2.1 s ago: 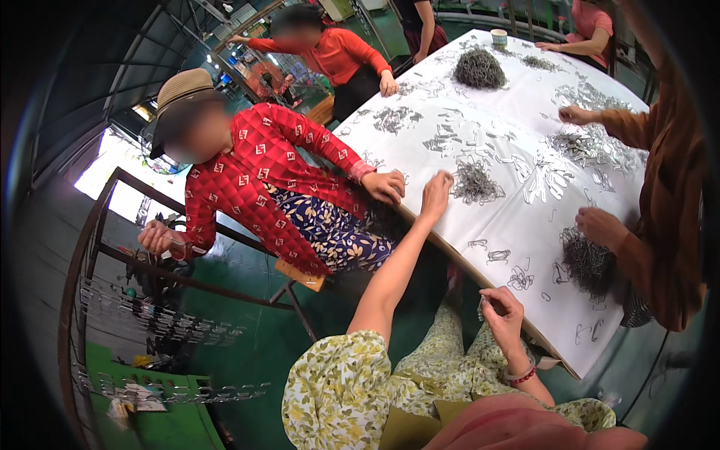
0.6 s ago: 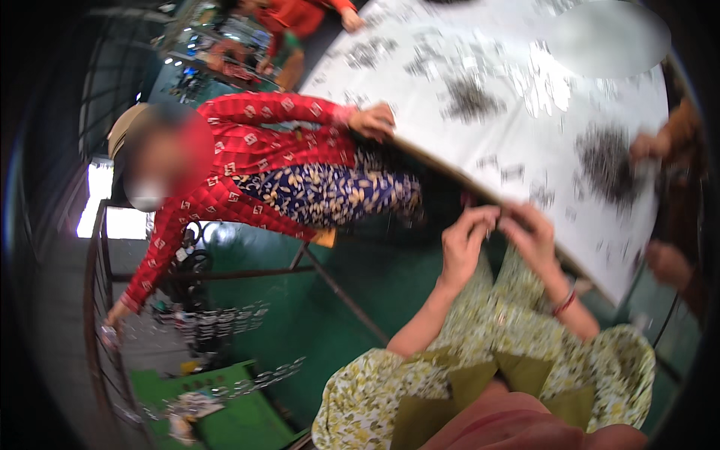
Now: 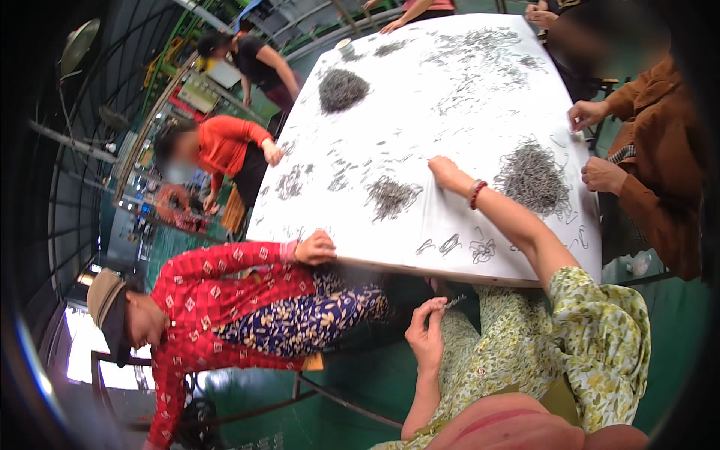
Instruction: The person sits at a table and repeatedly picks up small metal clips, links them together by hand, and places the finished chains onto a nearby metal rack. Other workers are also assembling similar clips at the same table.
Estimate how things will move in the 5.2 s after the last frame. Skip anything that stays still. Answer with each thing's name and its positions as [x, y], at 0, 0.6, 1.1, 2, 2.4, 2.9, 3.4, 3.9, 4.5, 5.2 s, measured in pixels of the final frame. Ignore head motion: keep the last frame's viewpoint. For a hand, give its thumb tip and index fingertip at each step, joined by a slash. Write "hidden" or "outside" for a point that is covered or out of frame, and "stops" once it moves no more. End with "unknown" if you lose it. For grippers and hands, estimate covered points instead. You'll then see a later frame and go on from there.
long chain of linked metal clips: [452, 301] [454, 302] [449, 302] [443, 329] [435, 357] [437, 336] [426, 331] [454, 333] [429, 337] [433, 343]
left hand: [439, 307]/[439, 303] [448, 307]/[446, 303] [450, 306]/[443, 300] [379, 215]/[381, 213] [366, 233]/[366, 231] [424, 338]/[426, 335] [420, 332]/[419, 328] [435, 341]/[435, 338] [429, 340]/[426, 336] [404, 230]/[402, 226]
right hand: [435, 170]/[436, 173] [447, 268]/[434, 263] [450, 295]/[439, 290] [451, 321]/[443, 319] [446, 343]/[437, 339] [447, 331]/[440, 324] [434, 331]/[423, 318] [460, 171]/[459, 172] [432, 332]/[417, 320] [445, 343]/[433, 333]

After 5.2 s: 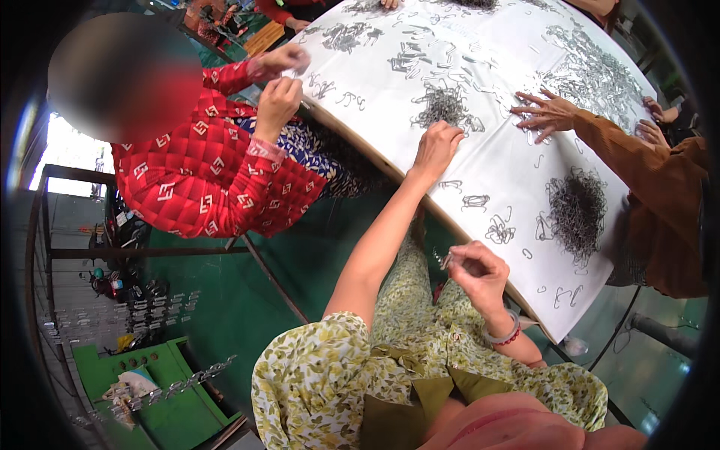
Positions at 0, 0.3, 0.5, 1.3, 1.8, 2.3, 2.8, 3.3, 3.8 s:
long chain of linked metal clips: [443, 260] [445, 262] [442, 258] [443, 267] [468, 272] [457, 261] [453, 252] [452, 245] [423, 230]
left hand: [461, 137]/[460, 133] [460, 138]/[457, 134] [455, 159]/[453, 155] [440, 253]/[440, 253] [451, 272]/[452, 269] [455, 251]/[454, 248] [446, 255]/[444, 252] [458, 157]/[457, 157] [476, 89]/[476, 79]
right hand: [452, 267]/[451, 251] [452, 265]/[451, 251] [449, 259]/[445, 247] [475, 241]/[476, 218] [537, 131]/[541, 131] [481, 241]/[471, 221] [462, 250]/[455, 234] [459, 256]/[453, 247] [440, 219]/[436, 203]

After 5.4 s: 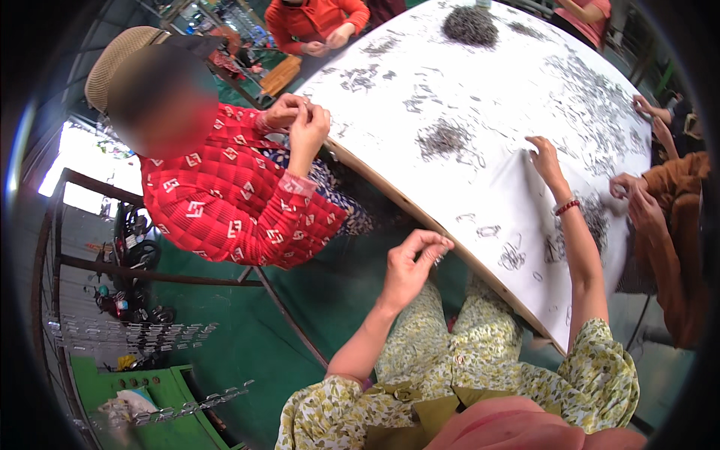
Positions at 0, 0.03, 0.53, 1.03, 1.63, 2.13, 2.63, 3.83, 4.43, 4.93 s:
long chain of linked metal clips: [439, 259] [439, 258] [455, 251] [460, 279] [448, 277] [452, 276] [458, 272] [486, 293] [354, 284] hidden
left hand: [439, 246]/[442, 243] [438, 246]/[442, 243] [446, 254]/[447, 250] [462, 268]/[460, 263] [415, 161]/[413, 157] [443, 196]/[443, 193] [455, 266]/[455, 262] [450, 285]/[448, 271] [219, 229]/[213, 215] [141, 320]/[137, 310]
right hand: [531, 150]/[526, 139] [529, 148]/[524, 138] [489, 179]/[486, 172] [479, 258]/[476, 243] [455, 279]/[452, 268] [460, 272]/[456, 260] [467, 272]/[464, 257] [512, 155]/[509, 147] [444, 230]/[437, 229] [442, 216]/[438, 216]

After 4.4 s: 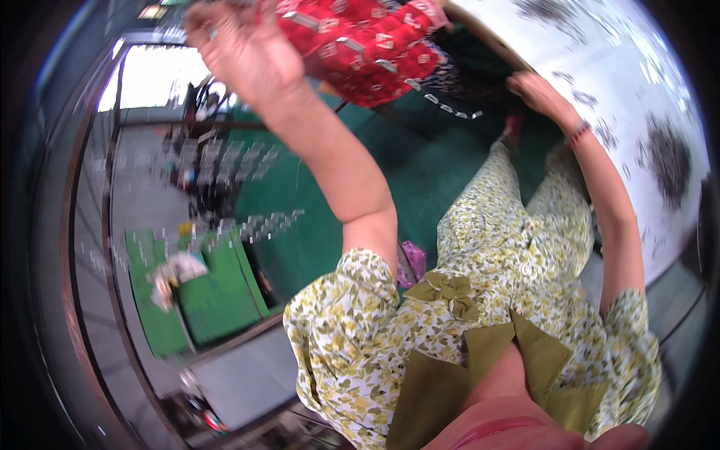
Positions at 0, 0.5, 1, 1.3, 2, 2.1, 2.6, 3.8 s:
left hand: [216, 6]/outside [151, 138]/[151, 131] [102, 238]/[101, 234] [92, 264]/[91, 262] [102, 288]/[101, 292] [105, 294]/[103, 298] [102, 311]/[98, 322] [553, 23]/[556, 22]
right hand: [526, 89]/[519, 85] [525, 75]/[521, 74] [528, 75]/[524, 75] [527, 72]/[521, 72] [530, 67]/[522, 66] [527, 69]/[519, 68] [502, 102]/[489, 94] [601, 107]/[603, 90]

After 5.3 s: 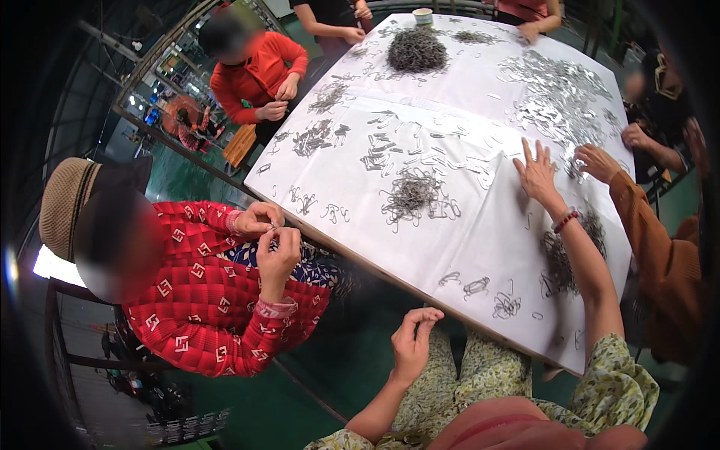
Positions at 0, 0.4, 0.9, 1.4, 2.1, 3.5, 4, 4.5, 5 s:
short chain of linked metal clips: [429, 308] [430, 329] [411, 333] [421, 372] [429, 399] [428, 393] [448, 384] [448, 384] [453, 376]
handful of flat silver clips: [542, 124] [542, 124] [537, 136] [502, 205] [500, 230] stops
left hand: [431, 317]/[432, 316] [427, 326]/[427, 326] [407, 332]/[408, 333] [419, 371]/[419, 372] [426, 398]/[423, 401] [411, 403]/[402, 389] [435, 226]/[432, 223] [419, 260]/[419, 258] [450, 385]/[450, 378]
right hand: [516, 163]/[525, 143] [525, 120]/[536, 109] [526, 130]/[531, 120] [501, 191]/[499, 185] [501, 196]/[501, 195] [437, 393]/[434, 382] [452, 386]/[446, 377] [454, 385]/[447, 377] [461, 378]/[456, 369]

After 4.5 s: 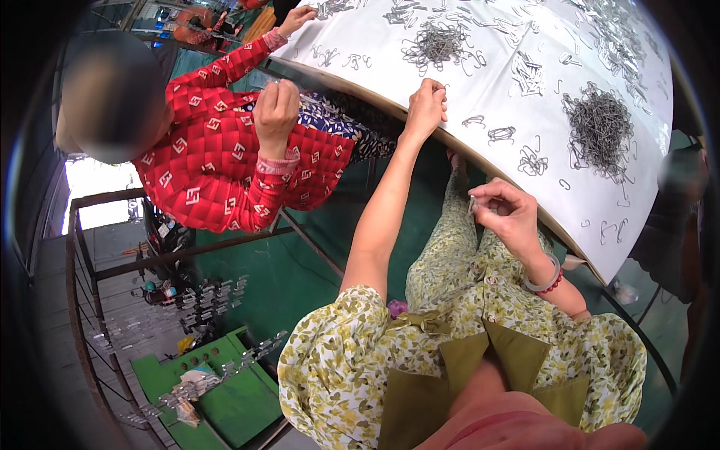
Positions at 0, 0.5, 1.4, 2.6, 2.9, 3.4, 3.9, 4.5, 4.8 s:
short chain of linked metal clips: [472, 205] [478, 193] [422, 198] [453, 187] [466, 186] [475, 191] [469, 192] [464, 206] [459, 219]
left hand: [446, 92]/[446, 92] [474, 198]/[475, 191] [420, 201]/[418, 195] [447, 201]/[448, 195] [458, 200]/[459, 194] [470, 192]/[467, 187] [445, 129]/[446, 122] [466, 90]/[467, 83] [448, 80]/[446, 75]
right hand: [479, 209]/[472, 195] [487, 202]/[482, 187] [465, 74]/[472, 71] [525, 75]/[522, 74] [528, 72]/[523, 65] [488, 184]/[476, 166] [475, 198]/[468, 181] [468, 212]/[461, 196] [465, 224]/[457, 207]

